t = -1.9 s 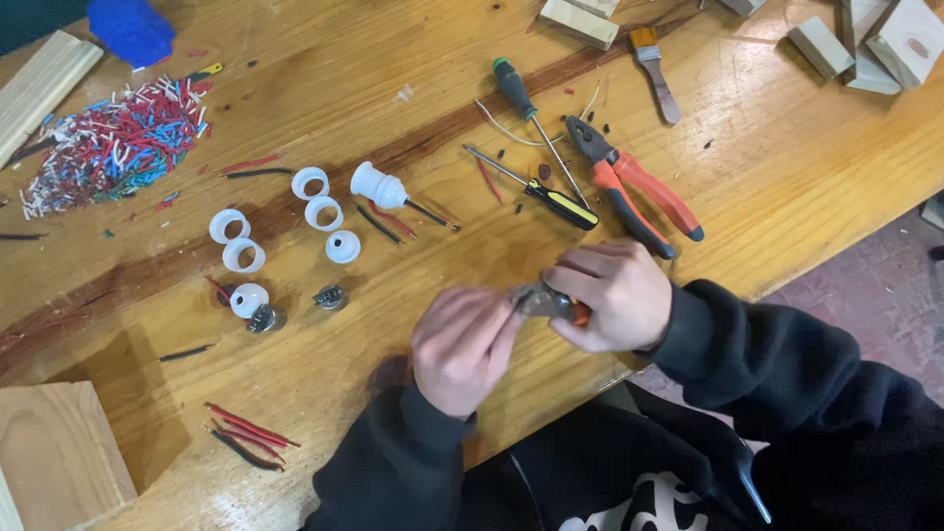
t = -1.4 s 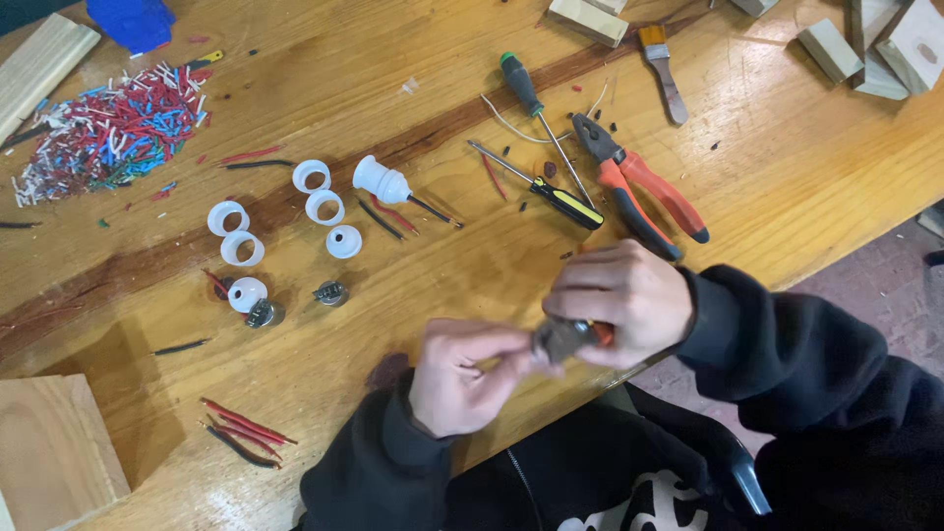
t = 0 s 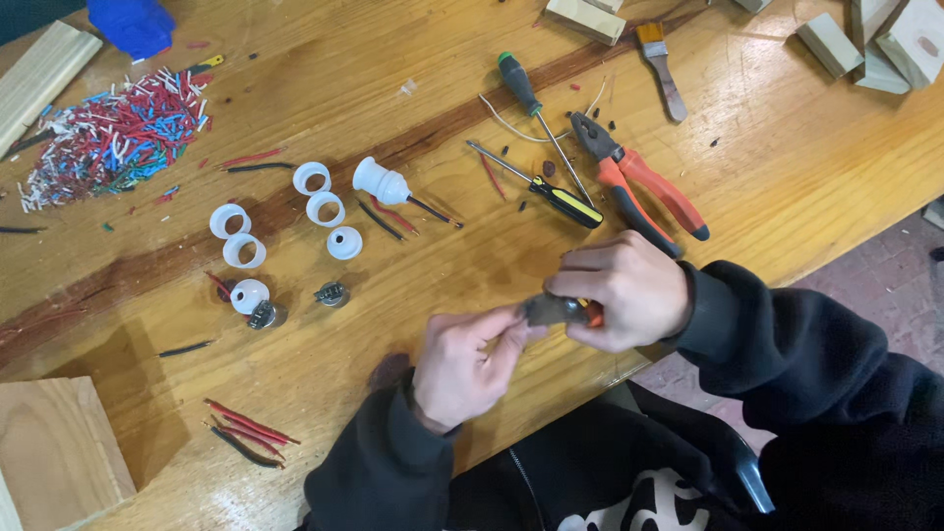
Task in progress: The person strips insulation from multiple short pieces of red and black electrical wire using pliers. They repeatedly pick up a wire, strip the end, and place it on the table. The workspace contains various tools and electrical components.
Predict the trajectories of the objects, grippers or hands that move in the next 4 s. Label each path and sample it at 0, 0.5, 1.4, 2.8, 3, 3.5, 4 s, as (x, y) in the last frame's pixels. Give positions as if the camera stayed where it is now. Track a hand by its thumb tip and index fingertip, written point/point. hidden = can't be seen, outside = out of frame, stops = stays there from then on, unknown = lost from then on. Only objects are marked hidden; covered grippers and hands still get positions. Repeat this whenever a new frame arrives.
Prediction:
orange-handled pruning shears: (575, 311) (565, 307) (582, 307) (564, 293) (565, 293) (564, 294) (569, 287)
short black wire: hidden (513, 296) (530, 304) (499, 295) stops
left hand: (517, 326)/(537, 316) (514, 305)/(515, 302) (536, 324)/(546, 336) (512, 298)/(514, 293) (514, 299)/(517, 296) (507, 299)/(514, 294) (507, 295)/(515, 285)
right hand: (569, 313)/(575, 308) (558, 311)/(563, 302) (572, 318)/(596, 310) (551, 298)/(556, 287) (551, 305)/(554, 288) (551, 306)/(556, 288) (553, 295)/(573, 291)

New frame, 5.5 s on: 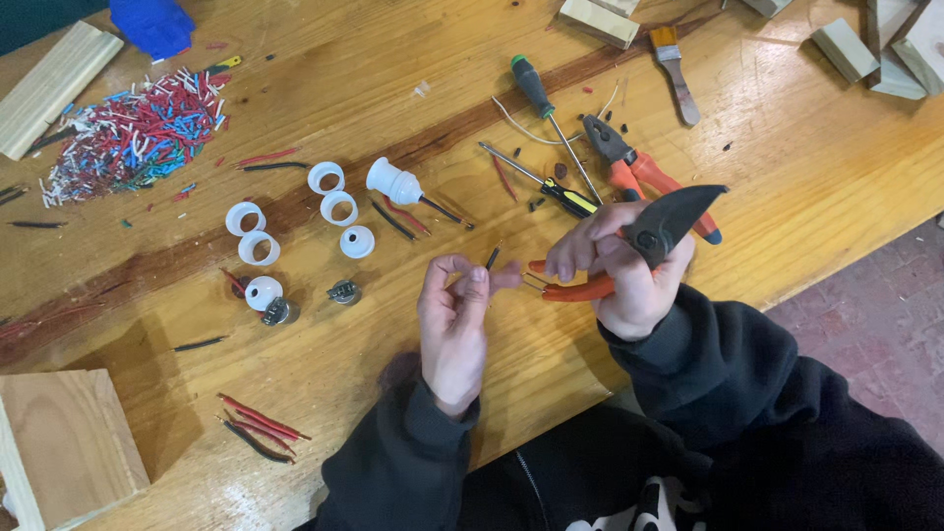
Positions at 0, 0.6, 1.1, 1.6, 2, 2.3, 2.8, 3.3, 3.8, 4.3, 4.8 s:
orange-handled pruning shears: (627, 254) (584, 246) (538, 265) stops
short black wire: (488, 265) (477, 261) (472, 285) (479, 292) (499, 288) (512, 291) (511, 287) (534, 319) (506, 309) (484, 274) (484, 274)
left hand: (477, 269)/(475, 272) (469, 267)/(475, 251) (503, 281)/(489, 266) (508, 280)/(502, 274) (514, 282)/(509, 277) (503, 283)/(504, 294) (509, 285)/(508, 283) (530, 316)/(544, 337) (509, 289)/(524, 288) (467, 267)/(474, 258) (475, 274)/(476, 261)
right hand: (604, 236)/(596, 236) (541, 252)/(536, 253) (521, 276)/(522, 222) (528, 293)/(514, 267) (530, 279)/(522, 275) (526, 286)/(518, 285) (526, 278)/(519, 277) (542, 296)/(533, 309) (541, 248)/(544, 264) (507, 307)/(509, 291) (521, 275)/(517, 275)

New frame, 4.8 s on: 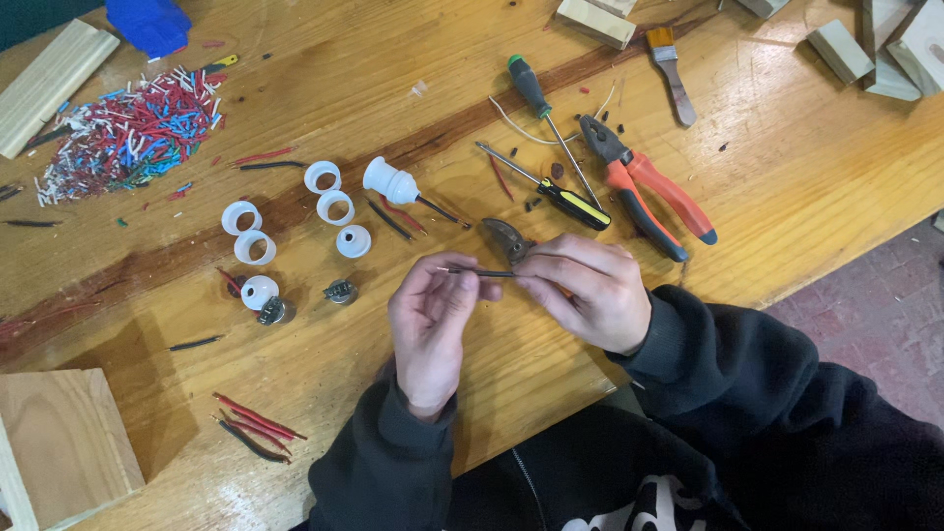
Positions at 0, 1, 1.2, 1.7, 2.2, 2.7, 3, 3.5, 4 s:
short black wire: (481, 273) (469, 283) (470, 288) (467, 287) (471, 291) (476, 291) (490, 293) (512, 296) (513, 293)
left hand: (472, 273)/(474, 260) (505, 284)/(499, 266) (513, 290)/(499, 269) (509, 287)/(495, 269) (507, 284)/(505, 271) (502, 281)/(506, 276) (506, 291)/(521, 282) (513, 298)/(522, 295) (512, 293)/(516, 292)

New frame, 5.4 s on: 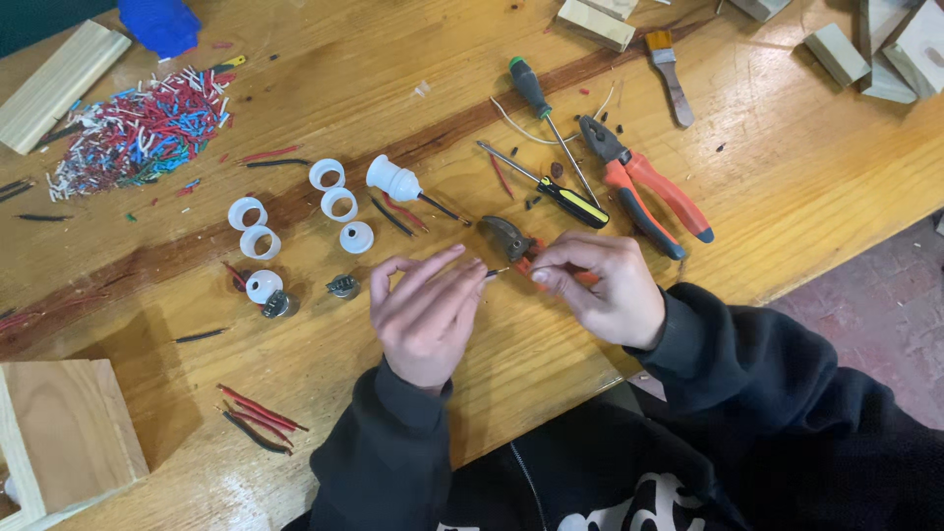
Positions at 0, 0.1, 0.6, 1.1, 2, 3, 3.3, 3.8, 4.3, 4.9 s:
short black wire: (485, 276) (481, 274) (421, 299) (428, 380) (459, 397) (473, 390) (477, 379) (458, 380) (321, 389) (210, 375)
left hand: (476, 269)/(489, 268) (486, 271)/(485, 265) (438, 294)/(442, 280) (430, 378)/(451, 368) (493, 379)/(489, 377) (496, 390)/(513, 395) (497, 385)/(496, 374) (485, 379)/(480, 364) (337, 384)/(342, 374) (160, 445)/(158, 426)
right hand: (538, 264)/(534, 273) (543, 263)/(540, 277) (498, 305)/(490, 303) (471, 384)/(474, 361) (492, 371)/(485, 357) (495, 384)/(490, 351) (484, 376)/(492, 342) (476, 383)/(478, 349) (366, 324)/(374, 358) (238, 363)/(237, 359)

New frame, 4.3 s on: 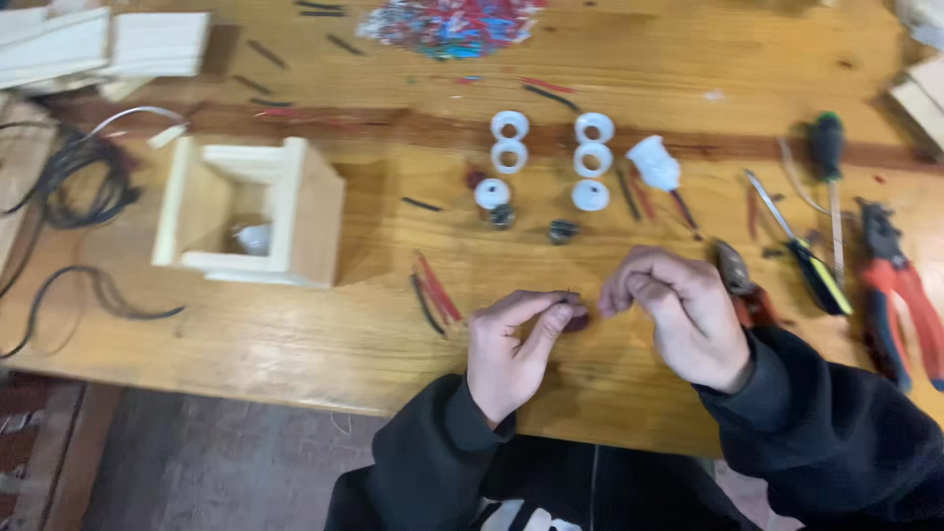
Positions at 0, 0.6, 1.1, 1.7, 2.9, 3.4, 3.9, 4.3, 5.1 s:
short black wire: (568, 301) (430, 235) (409, 208) stops
short black wire: (426, 305) (426, 305) (426, 305) (426, 305) (648, 285) (726, 281) (707, 280) (765, 301) (731, 279)
orange and gray combination pliers: (895, 286) (895, 286) (895, 286) (895, 286) (895, 286) (895, 286) (895, 286) (903, 285) outside
left hand: (572, 304)/(577, 299) (384, 267)/(385, 251) (372, 272)/(392, 272) (400, 289)/(388, 282) (652, 281)/(658, 273) (746, 262)/(754, 260) (719, 268)/(735, 269) (774, 305)/(788, 304) (744, 294)/(741, 277)
right hand: (628, 270)/(611, 302) (451, 239)/(449, 235) (440, 210)/(445, 211) (447, 292)/(455, 295) (680, 323)/(668, 327) (728, 316)/(726, 326) (751, 326)/(771, 309) (850, 312)/(921, 286) (942, 333)/outside

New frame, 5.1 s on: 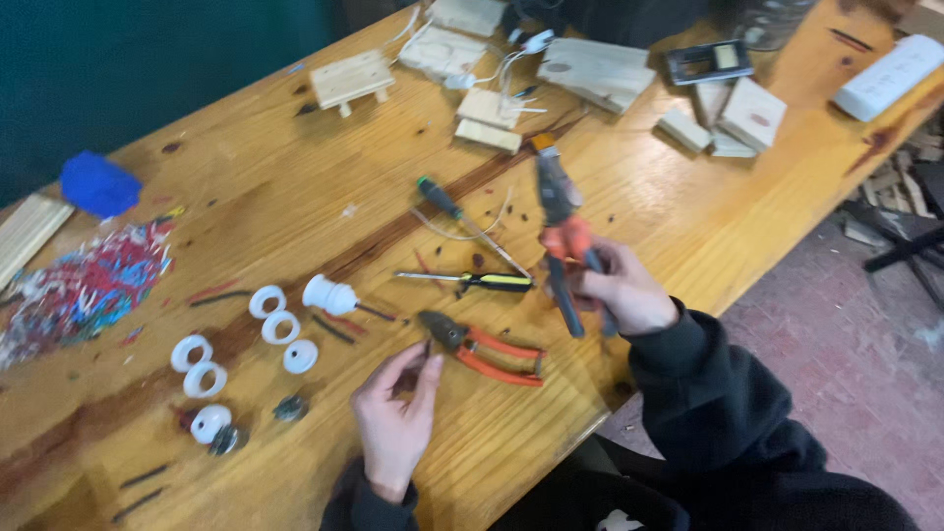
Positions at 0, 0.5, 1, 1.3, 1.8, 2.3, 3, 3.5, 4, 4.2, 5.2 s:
short black wire: (428, 351) (431, 363) (429, 375) (429, 388) (442, 411) (445, 415) hidden hidden hidden hidden hidden
orange and gray combination pliers: (569, 245) (513, 347) (489, 348) (483, 354) (480, 358) (485, 360) (492, 353) (496, 349) (494, 375) (484, 352) (524, 273)
left hand: (436, 361)/(429, 346) (434, 372)/(437, 361) (433, 379)/(433, 368) (437, 376)/(440, 378) (433, 400)/(448, 388) (436, 398)/(450, 390) (439, 395)/(452, 388) (444, 391)/(457, 395) (500, 446)/(508, 454) (456, 408)/(462, 415) (423, 370)/(440, 366)
right hand: (564, 285)/(546, 245) (514, 359)/(479, 311) (512, 340)/(461, 322) (483, 342)/(456, 328) (484, 376)/(456, 329) (495, 390)/(462, 331) (495, 386)/(479, 321) (490, 376)/(486, 325) (480, 356)/(469, 354) (471, 349)/(468, 326) (535, 314)/(496, 293)

